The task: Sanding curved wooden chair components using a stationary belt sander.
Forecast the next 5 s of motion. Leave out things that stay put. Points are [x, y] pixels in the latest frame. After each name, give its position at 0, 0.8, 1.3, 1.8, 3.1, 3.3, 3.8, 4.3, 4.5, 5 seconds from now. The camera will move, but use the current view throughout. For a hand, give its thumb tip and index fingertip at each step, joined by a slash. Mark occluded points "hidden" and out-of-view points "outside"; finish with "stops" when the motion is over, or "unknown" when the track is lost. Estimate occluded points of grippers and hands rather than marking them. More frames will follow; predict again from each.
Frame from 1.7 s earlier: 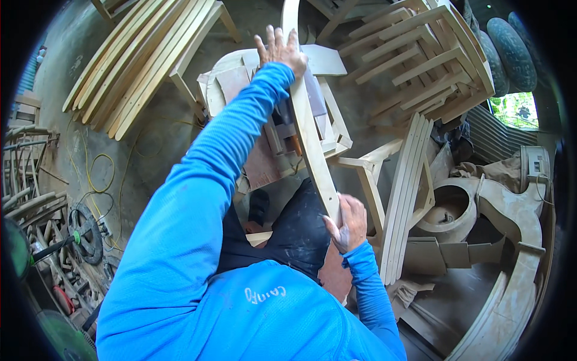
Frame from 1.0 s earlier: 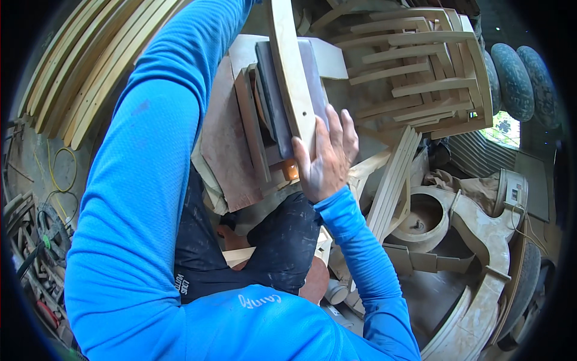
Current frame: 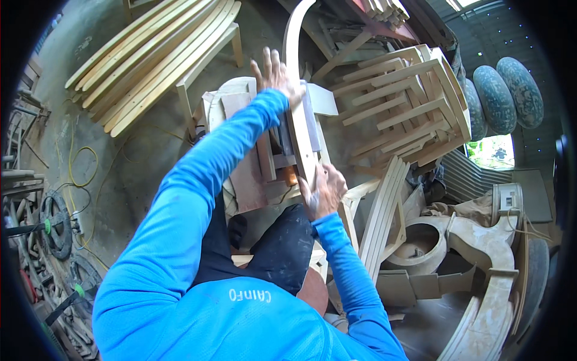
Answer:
curved pale wooden chair slat: [294, 90] [343, 205] [339, 213] [323, 219] [302, 234] [298, 222] [293, 229] [293, 233] [299, 230] [302, 178]
left hand: [300, 88]/[279, 62] [345, 187]/[347, 177] [344, 196]/[339, 192] [323, 147]/[310, 116] [297, 135]/[293, 101] [294, 122]/[292, 89] [291, 128]/[292, 95] [290, 136]/[292, 103] [295, 139]/[295, 105] [288, 56]/[286, 36]
right hand: [302, 182]/[319, 165] [315, 307]/[326, 297] [328, 294]/[334, 277] [314, 314]/[323, 297] [328, 300]/[330, 291] [328, 293]/[331, 284] [324, 299]/[326, 291] [324, 302]/[326, 295] [331, 303]/[333, 296] [328, 239]/[331, 228]

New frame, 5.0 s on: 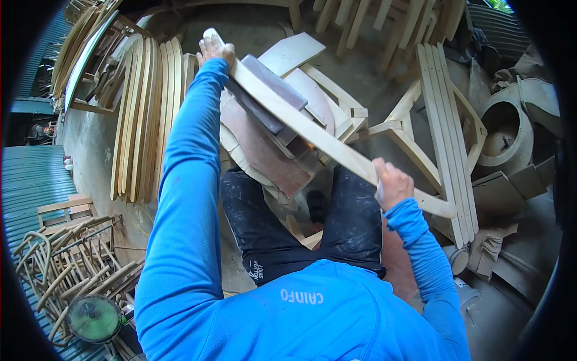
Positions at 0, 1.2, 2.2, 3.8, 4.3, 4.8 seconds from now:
curved pale wooden chair slat: [317, 135] [341, 137] [360, 178] [347, 158] [318, 108] [308, 110]
left hand: [227, 45]/[210, 33] [283, 69]/[253, 54] [318, 98]/[274, 77] [313, 113]/[278, 85] [276, 68]/[255, 52] [264, 66]/[242, 53]
right hand: [384, 182]/[379, 170] [386, 224]/[384, 225] [414, 260]/[417, 245] [404, 249]/[413, 230] [376, 203]/[387, 172] [367, 196]/[373, 164]

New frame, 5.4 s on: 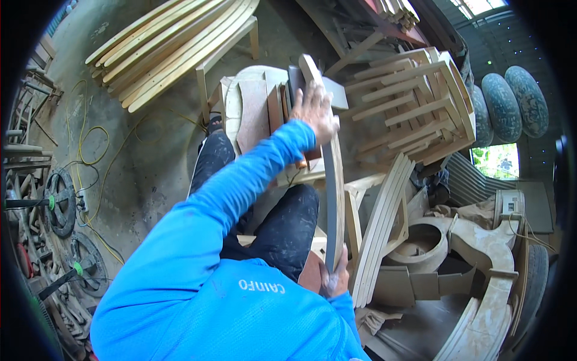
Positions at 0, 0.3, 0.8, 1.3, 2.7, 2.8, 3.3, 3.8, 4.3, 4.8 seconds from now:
curved pale wooden chair slat: [334, 167] [332, 163] [320, 120] [323, 148] [319, 76] [290, 55] [299, 36] [302, 36] [315, 76] [323, 143]
left hand: [335, 122]/[328, 94] [336, 114]/[327, 88] [316, 67]/[309, 49] [323, 96]/[309, 67] [295, 37]/[294, 29] [263, 10]/[260, 7] [288, 32]/[285, 23] [306, 35]/[294, 24] [320, 64]/[310, 39] [335, 174]/[327, 134]
right hand: [320, 264]/[345, 247] [318, 261]/[344, 242] [315, 204]/[337, 183] [314, 261]/[331, 248] [319, 168]/[331, 151] [308, 147]/[318, 128] [309, 85]/[318, 72] [304, 60]/[315, 53] [312, 126]/[327, 111] [313, 250]/[323, 236]

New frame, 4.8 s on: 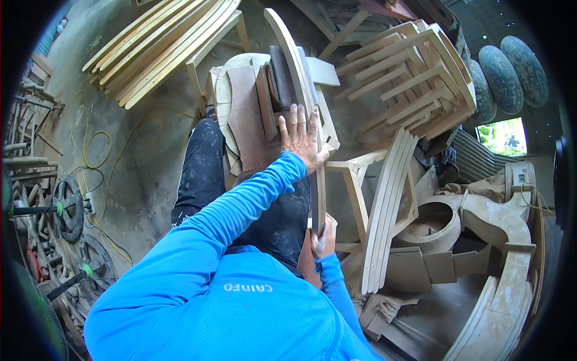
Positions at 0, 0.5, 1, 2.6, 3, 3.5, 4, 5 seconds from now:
curved pale wooden chair slat: [312, 117] [320, 175] [327, 155] [302, 92] [296, 69] [279, 45] [294, 37] [288, 18]
left hand: [326, 146]/[313, 106] [319, 111]/[305, 78] [325, 94]/[313, 65] [298, 44]/[283, 22] [288, 22]/[276, 10] [270, 11]/[273, 11] [286, 14]/[276, 8] [294, 17]/[271, 10]
right hand: [314, 230]/[324, 215] [316, 307]/[324, 298] [318, 300]/[326, 290] [306, 215]/[317, 204] [306, 178]/[319, 158] [300, 128]/[311, 106] [296, 84]/[308, 65] [287, 32]/[297, 28]

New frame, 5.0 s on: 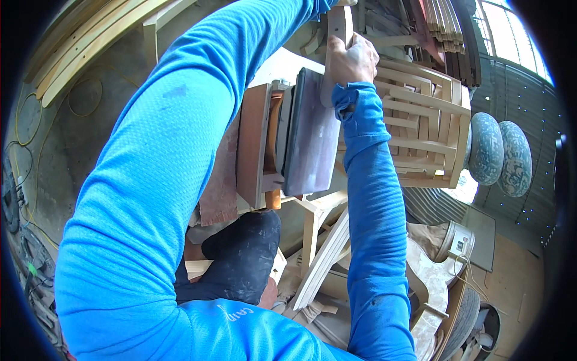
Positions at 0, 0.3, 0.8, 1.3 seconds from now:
curved pale wooden chair slat: [340, 14] [338, 15] [331, 86] [323, 149]
left hand: [347, 16]/outside [343, 17]/outside [341, 94]/[340, 51] [314, 203]/[329, 167]
right hand: [330, 40]/[346, 37] [330, 47]/[348, 41] [303, 179]/[330, 160] [278, 261]/[295, 251]

